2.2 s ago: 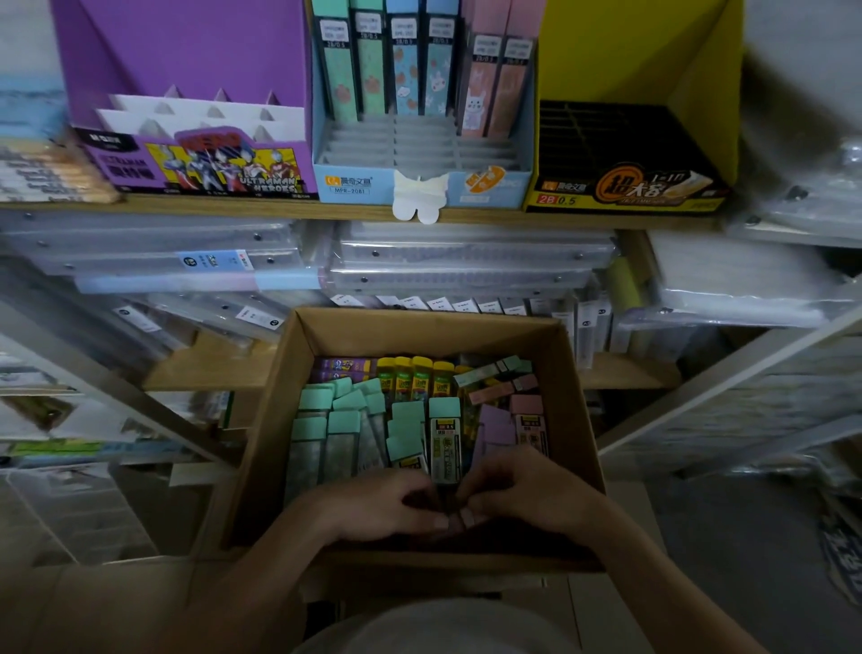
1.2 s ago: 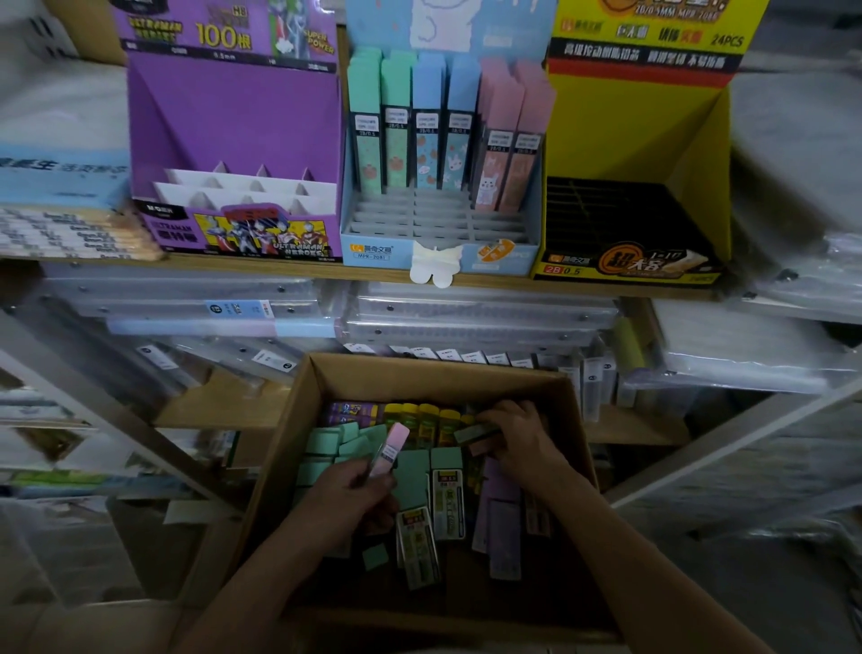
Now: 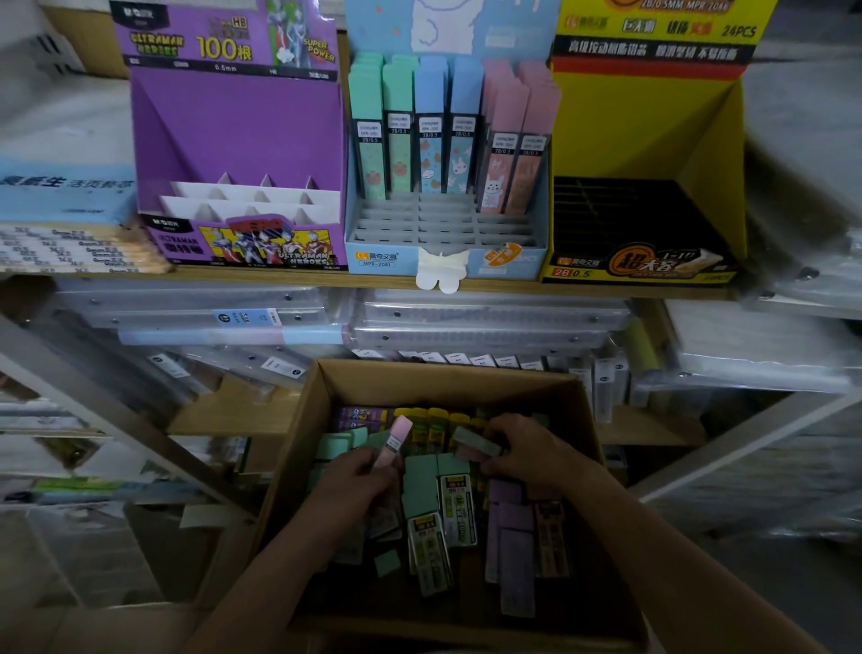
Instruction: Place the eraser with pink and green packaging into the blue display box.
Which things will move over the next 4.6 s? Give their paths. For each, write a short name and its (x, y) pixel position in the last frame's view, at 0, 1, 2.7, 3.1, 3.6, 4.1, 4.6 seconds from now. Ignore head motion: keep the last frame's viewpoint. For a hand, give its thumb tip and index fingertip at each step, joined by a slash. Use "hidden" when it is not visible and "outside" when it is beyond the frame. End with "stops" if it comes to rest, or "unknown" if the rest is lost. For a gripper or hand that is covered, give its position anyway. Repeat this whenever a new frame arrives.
slim pink case with rabbit print: (391, 446) (411, 449) (390, 442) (389, 442) (397, 430) (373, 420) (314, 327)
slim pink case: hidden hidden (399, 441) (396, 442) (404, 428) (359, 434) (275, 320)
slim green case: (477, 442) (438, 476) (410, 458) (409, 458) (408, 460) (396, 436) (362, 363)
slim green case: hidden hidden hidden (492, 427) (451, 435) (443, 414) (486, 274)
left hand: (389, 472)/(400, 471) (429, 460)/(430, 481) (419, 465)/(414, 477) (424, 483)/(415, 476) (424, 441)/(433, 451) (427, 453)/(426, 433) (365, 365)/(374, 362)
right hand: (480, 468)/(483, 446) (435, 487)/(447, 449) (508, 422)/(504, 407) (507, 429)/(516, 416) (466, 427)/(466, 389) (461, 404)/(451, 399) (505, 232)/(515, 196)

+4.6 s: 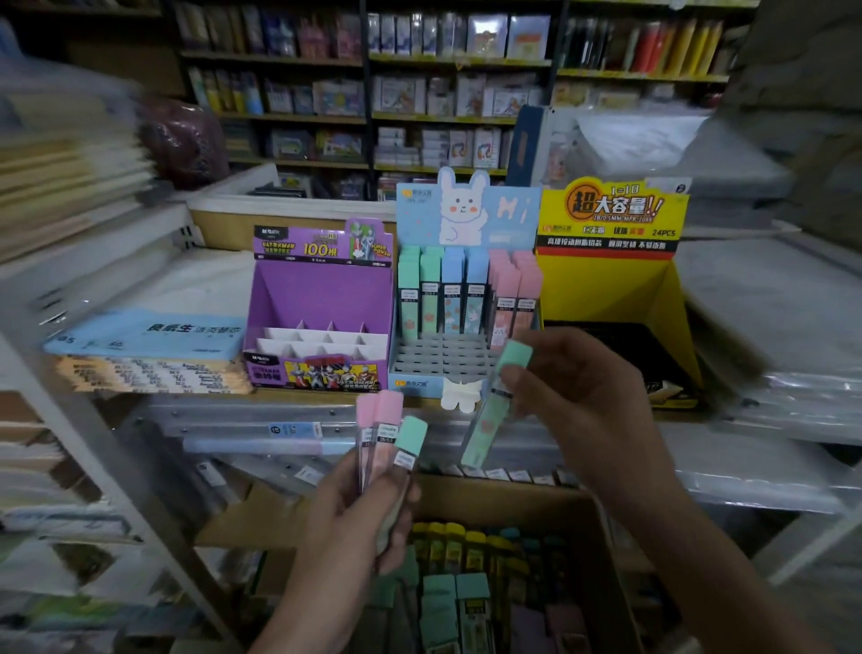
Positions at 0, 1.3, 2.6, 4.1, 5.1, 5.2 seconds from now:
slim pink case with rabbit print: (366, 440) (327, 389) (334, 377) (360, 367) (409, 359) (405, 360)
slim pink case: (385, 438) (352, 388) (363, 380) (384, 387) (514, 279) (519, 286)
slim green case: (401, 469) (373, 423) (445, 294) (408, 299) stops
slim green case: (494, 405) (431, 297) stops
left hand: (404, 471)/(409, 469) (370, 407)/(382, 396) (344, 373)/(380, 396) (371, 373)/(405, 381) (415, 363)/(436, 367) (411, 363)/(433, 368)
right hand: (507, 373)/(512, 350) (452, 267)/(435, 259) (463, 258)/(467, 245) (416, 305)/(409, 302) (536, 244)/(540, 225) (538, 249)/(541, 233)

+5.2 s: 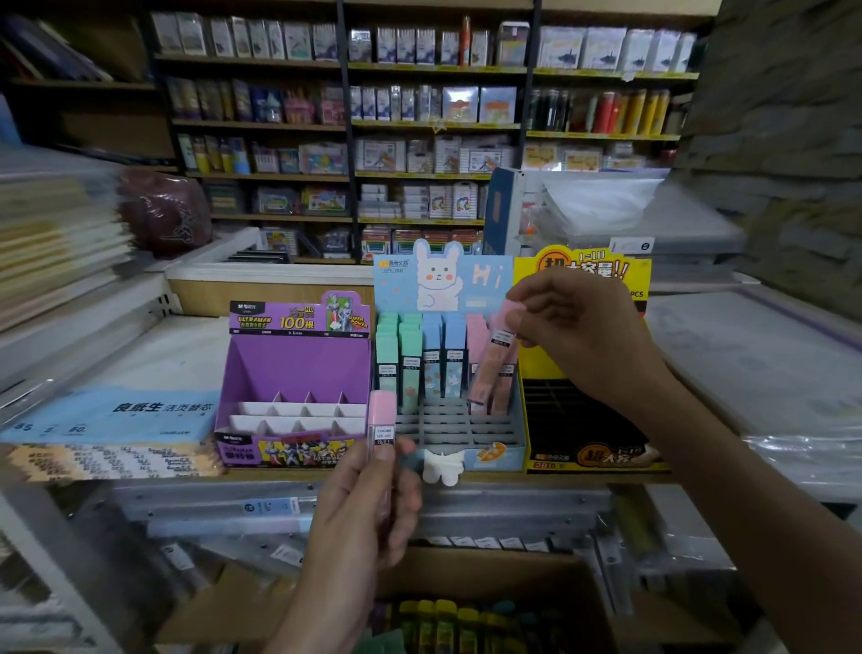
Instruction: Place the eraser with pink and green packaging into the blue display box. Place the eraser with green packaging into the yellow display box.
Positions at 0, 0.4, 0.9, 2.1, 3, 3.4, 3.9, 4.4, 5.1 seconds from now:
slim pink case with rabbit print: (382, 438) (393, 438) (416, 397) (477, 373) (480, 381) stops
slim pink case: (496, 352) (506, 369) (506, 381) stops
left hand: (388, 443)/(412, 444) (397, 446)/(427, 443) (415, 408)/(432, 412) (471, 379)/(468, 365) (478, 397)/(473, 396) (441, 448)/(441, 433) outside outside outside
right hand: (511, 319)/(513, 304) (515, 343)/(512, 328) (510, 358)/(500, 339) (593, 415)/(600, 445) (596, 406)/(601, 447) (616, 431)/(613, 469) outside outside outside

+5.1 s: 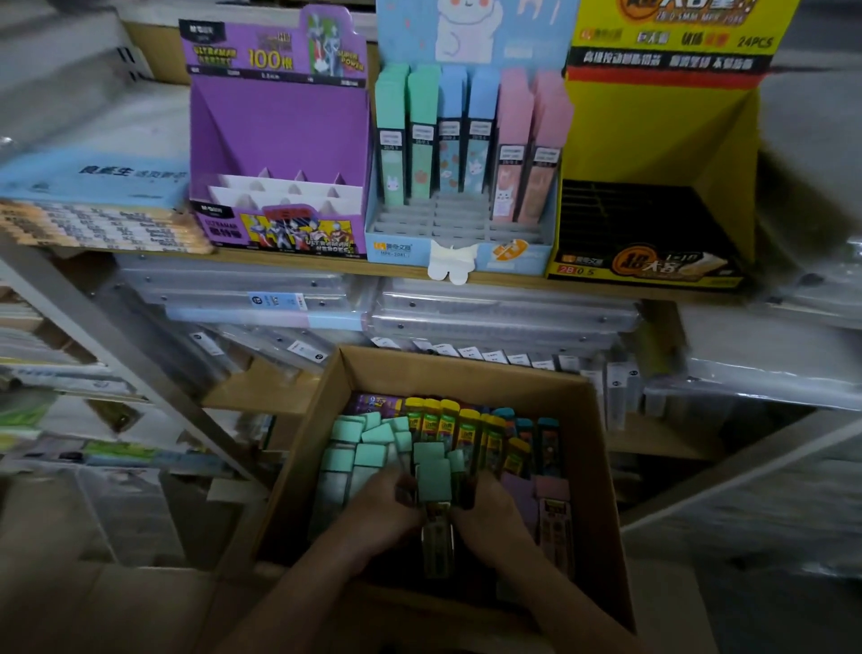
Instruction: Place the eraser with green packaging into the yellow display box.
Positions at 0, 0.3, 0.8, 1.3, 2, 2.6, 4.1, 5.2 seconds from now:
wide green-capped case: (458, 475) (452, 475) (459, 475) (480, 459) (461, 420) (627, 270) (609, 110) outside
wide green-capped case: (436, 521) (435, 516) (439, 519) (451, 501) (400, 435) (464, 350) (552, 196) (604, 163)
wide green-capped case: (431, 461) (434, 468) (434, 465) (446, 439) (414, 369) (455, 283) (499, 148) (542, 135)
wide green-capped case: (430, 449) (428, 451) (427, 451) (441, 426) (412, 354) (445, 269) (480, 143) (520, 135)
left hand: (429, 513)/(424, 482) (429, 518)/(428, 490) (423, 534)/(422, 493) (444, 475)/(440, 468) (425, 407)/(430, 402) (483, 332)/(497, 327) (562, 187)/(560, 197) (583, 142)/(601, 182)
right hand: (446, 500)/(443, 482) (425, 515)/(438, 485) (424, 526)/(435, 483) (449, 496)/(445, 464) (457, 405)/(451, 389) (638, 267)/(632, 240) (609, 121)/(617, 120) (608, 146)/(610, 164)

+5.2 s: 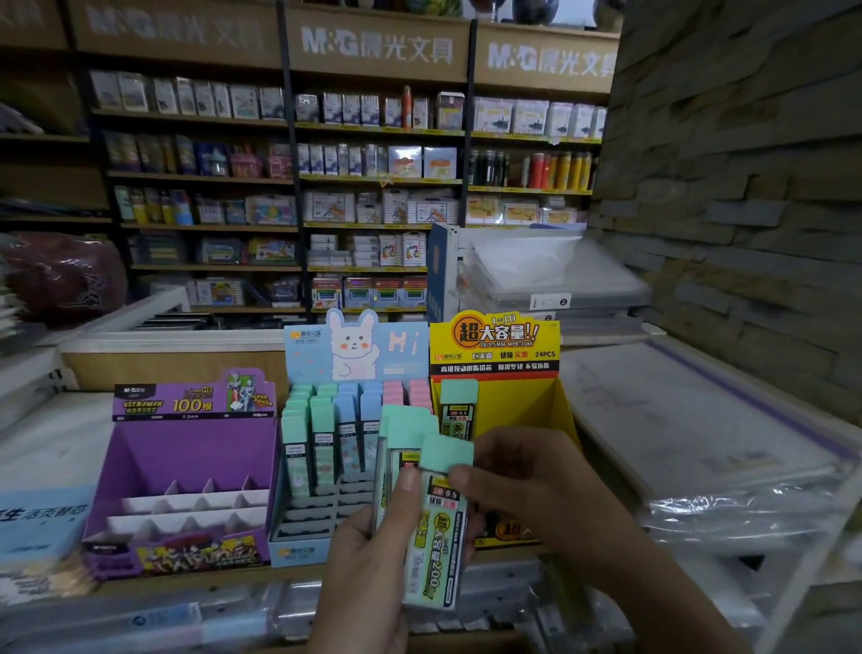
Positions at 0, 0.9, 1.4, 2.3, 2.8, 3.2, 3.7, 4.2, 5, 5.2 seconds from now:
wide green-capped case: (438, 522) (466, 417) (458, 421) (456, 403) (456, 403) (456, 403) (456, 403) (456, 403) (456, 403) hidden
wide green-capped case: (408, 458) (379, 495) (375, 494) (417, 492) (455, 445) (479, 409) (464, 421) (458, 432) (466, 437) (466, 437)
wide green-capped case: (395, 452) (349, 470) (346, 469) (378, 465) (373, 471) (360, 476) (357, 479) (366, 479) (410, 385) (441, 369)
left hand: (428, 487)/(456, 497) (389, 486)/(401, 483) (389, 492)/(397, 489) (434, 496)/(428, 479) (378, 466)/(415, 477) (361, 468)/(397, 475) (353, 474)/(371, 468) (363, 472)/(355, 448) (425, 390)/(428, 347) (452, 372)/(455, 333)
right hand: (454, 470)/(461, 477) (483, 398)/(480, 396) (471, 405)/(477, 409) (439, 426)/(435, 440) (478, 402)/(484, 404) (498, 381)/(504, 378) (482, 395)/(481, 389) (470, 410)/(472, 407) (568, 399)/(567, 401) (612, 409)/(622, 413)

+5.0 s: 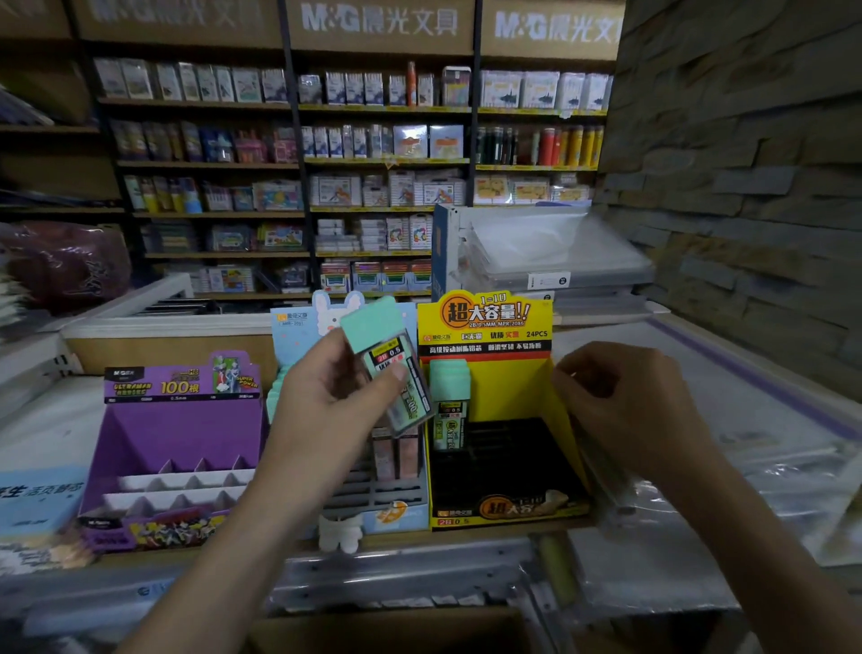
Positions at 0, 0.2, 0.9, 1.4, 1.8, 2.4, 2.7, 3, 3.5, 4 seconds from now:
wide green-capped case: (388, 365) (422, 350) (440, 371) (450, 406) (451, 408) stops
left hand: (402, 370)/(402, 326) (432, 352)/(431, 312) (450, 365)/(447, 334) (452, 374)/(453, 361) (451, 370)/(457, 355) (457, 385)/(464, 362) (455, 395)/(458, 380) (453, 394)/(461, 368) (353, 449)/(367, 433) outside
right hand: (554, 379)/(552, 381) (602, 389)/(611, 392) (607, 409)/(614, 416) (609, 408)/(612, 416) (609, 408)/(614, 415) (611, 409)/(616, 419) (611, 409)/(615, 418) (610, 409)/(614, 417) (590, 407)/(588, 408) outside

